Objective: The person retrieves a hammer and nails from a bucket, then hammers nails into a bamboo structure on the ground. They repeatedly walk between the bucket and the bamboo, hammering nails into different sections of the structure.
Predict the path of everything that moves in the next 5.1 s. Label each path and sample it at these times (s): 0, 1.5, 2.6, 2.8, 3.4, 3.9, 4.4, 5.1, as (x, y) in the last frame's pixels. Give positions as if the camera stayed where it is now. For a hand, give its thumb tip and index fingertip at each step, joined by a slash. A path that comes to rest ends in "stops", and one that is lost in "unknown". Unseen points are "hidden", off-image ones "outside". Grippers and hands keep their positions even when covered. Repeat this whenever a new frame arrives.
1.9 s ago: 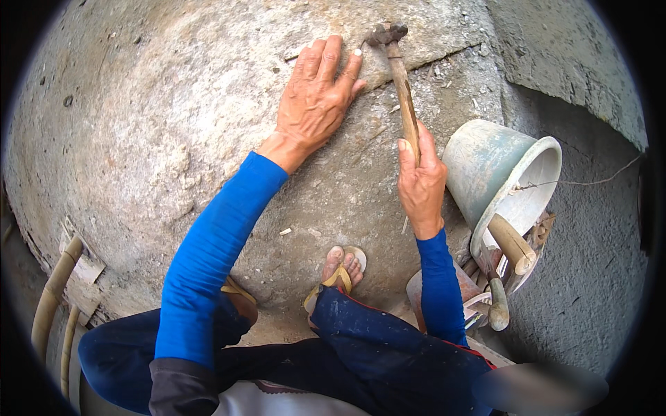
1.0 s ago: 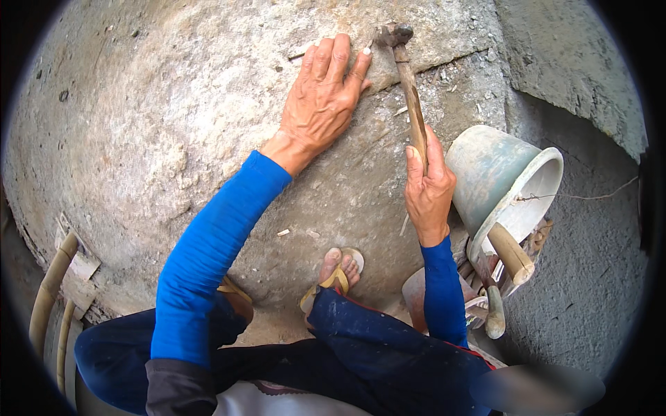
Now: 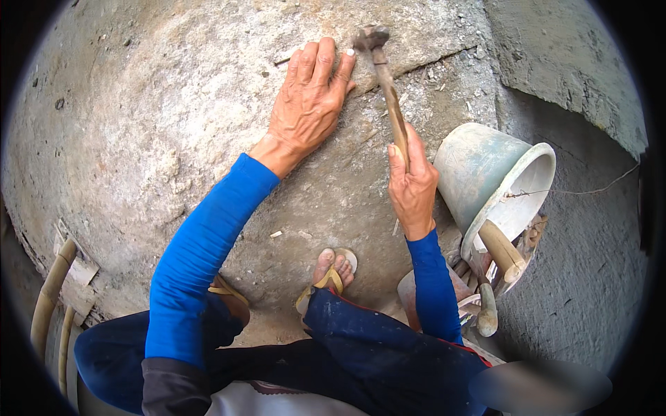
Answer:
ball-peen hammer with wooden handle: (390, 96) (428, 107) (424, 145) (387, 174) (459, 338) hidden hidden hidden
left hand: (348, 85)/(349, 55) (282, 51)/(292, 43) (304, 52)/(293, 45) (187, 140)/(189, 126) (87, 365)/(89, 361) unknown
right hand: (400, 151)/(413, 126) (412, 163)/(410, 154) (398, 210)/(399, 188) (376, 242)/(382, 225) (438, 373)/(442, 372) unknown

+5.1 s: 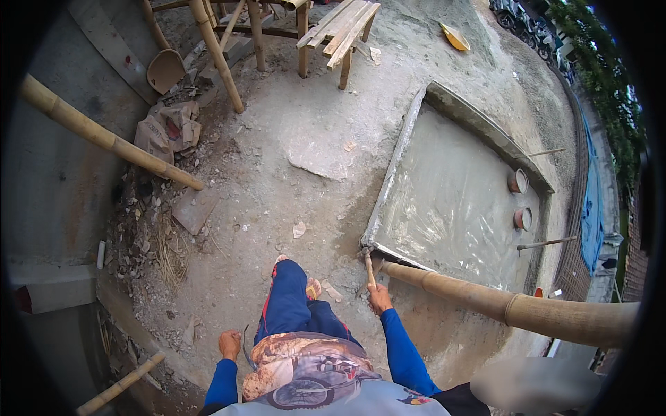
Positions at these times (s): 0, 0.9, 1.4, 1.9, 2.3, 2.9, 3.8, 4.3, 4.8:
ball-peen hammer with wooden handle: (369, 270) (413, 90) (420, 29) outside outside outside outside outside outside
left hand: (238, 334)/(238, 334) (306, 47)/(306, 49) (307, 10)/(307, 12) (277, 19)/(277, 22) (274, 27)/(272, 30) (264, 35)/(265, 38) (275, 23)/(277, 23) stops
right hand: (369, 285)/(370, 292) (409, 180)/(410, 186) (422, 36)/(424, 41) outside/(374, 4) outside outside/(373, 2) outside outside outside

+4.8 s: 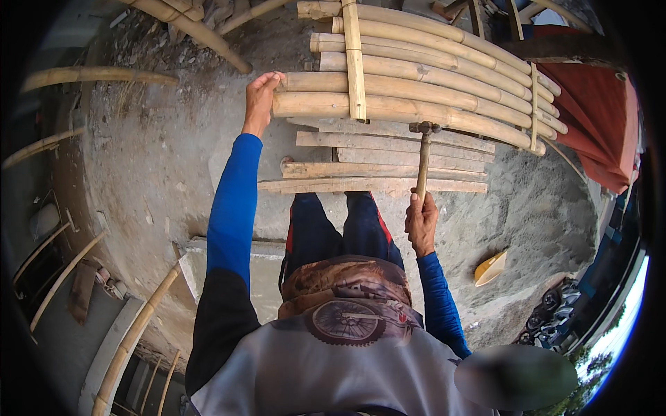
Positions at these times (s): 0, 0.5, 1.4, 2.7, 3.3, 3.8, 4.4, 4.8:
ball-peen hammer with wooden handle: (423, 164) (420, 169) (418, 172) (420, 154) (400, 62) (420, 42) (403, 70) (404, 71)
left hand: (278, 76)/(285, 77) (280, 74)/(286, 74) (302, 73)/(305, 76) (264, 77)/(269, 79) (270, 192)/(273, 190) (266, 204)/(268, 203) (263, 189)/(264, 187) (249, 159)/(250, 153)
right hand: (417, 194)/(410, 196) (414, 199)/(408, 199) (410, 202)/(406, 203) (407, 191)/(404, 189) (387, 100)/(395, 103) (412, 113)/(423, 112) (379, 108)/(396, 110) (357, 108)/(379, 96)

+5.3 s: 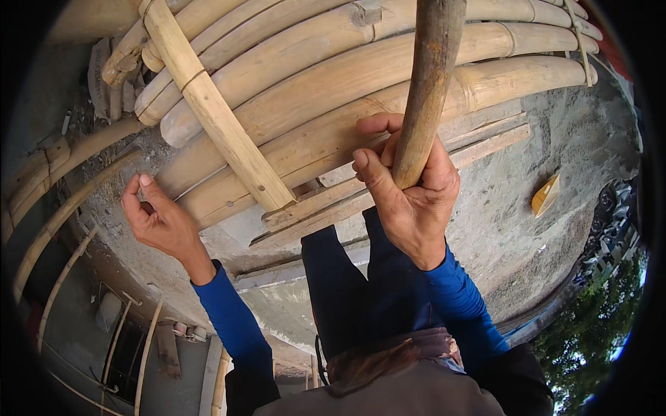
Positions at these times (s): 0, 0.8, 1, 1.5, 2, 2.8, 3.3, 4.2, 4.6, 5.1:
ball-peen hammer with wooden handle: (429, 83) (462, 241) (426, 246) (409, 245) (450, 235) (376, 153) (365, 108) (380, 129) (377, 133) (408, 161)
thin metal nail: hidden hidden hidden hidden (142, 163) (153, 154) (151, 156) (154, 155) hidden hidden
left hand: (143, 179)/(143, 179) (114, 168)/(122, 158) (109, 169)/(113, 155) (101, 172)/(107, 153) (134, 162)/(143, 163) (155, 160)/(161, 162) (154, 162)/(158, 165) (157, 163)/(161, 165) (151, 173)/(147, 169) (152, 176)/(146, 172)
right hand: (358, 156)/(375, 132) (433, 227)/(441, 237) (401, 239)/(406, 248) (383, 250)/(385, 254) (405, 245)/(411, 249) (373, 231)/(377, 207) (374, 188)/(385, 170) (383, 210)/(390, 193) (385, 201)/(389, 190) (406, 222)/(406, 213)

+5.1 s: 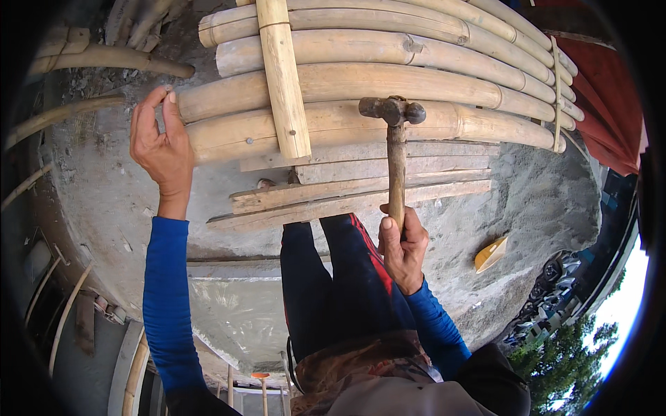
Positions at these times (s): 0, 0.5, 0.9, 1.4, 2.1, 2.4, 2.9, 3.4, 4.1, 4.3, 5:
ball-peen hammer with wooden handle: (396, 166) (409, 185) (412, 182) (403, 177) (424, 165) (423, 161) (414, 144) (396, 172) (162, 306) (143, 316) (92, 283)
thin metal nail: hidden hidden hidden (254, 71) (275, 75) (276, 72) (294, 69) hidden hidden hidden hidden
left hand: (170, 95)/(166, 88) (231, 86)/(228, 76) (243, 76)/(242, 73) (248, 71)/(252, 73) (276, 70)/(276, 73) (276, 70)/(277, 72) (290, 70)/(290, 68) (265, 120)/(262, 123) unknown
right hand: (384, 217)/(383, 212) (395, 232)/(396, 224) (405, 229)/(406, 221) (398, 225)/(398, 217) (408, 221)/(403, 213) (406, 218)/(404, 208) (403, 208)/(405, 192) (388, 233)/(385, 214) (220, 309)/(222, 303) (171, 334)/(174, 327) (103, 294)/(109, 292)

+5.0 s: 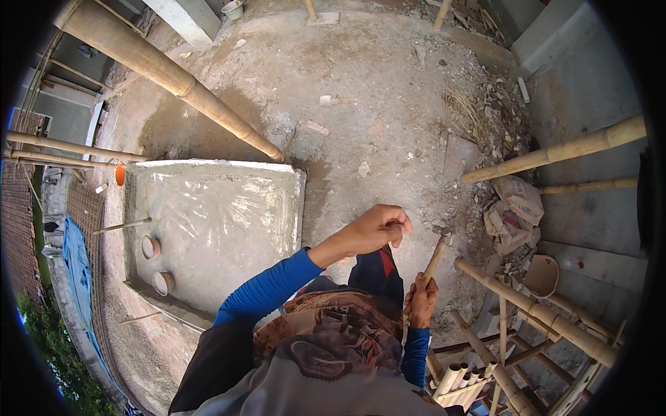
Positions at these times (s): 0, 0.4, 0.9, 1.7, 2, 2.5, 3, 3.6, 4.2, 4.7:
ball-peen hammer with wooden handle: (434, 260) (382, 86) (320, 18) outside outside (226, 5) outside outside outside outside
left hand: (401, 232)/(407, 233) (343, 128)/(346, 125) (308, 31)/(315, 27) outside outside (229, 2)/(227, 5) outside outside outside outside
right hand: (422, 275)/(417, 278) (402, 109)/(401, 101) (333, 23)/(332, 20) outside outside outside (231, 7)/(230, 6) (229, 7)/(231, 3) (237, 5)/(238, 2) (231, 4)/(234, 3)

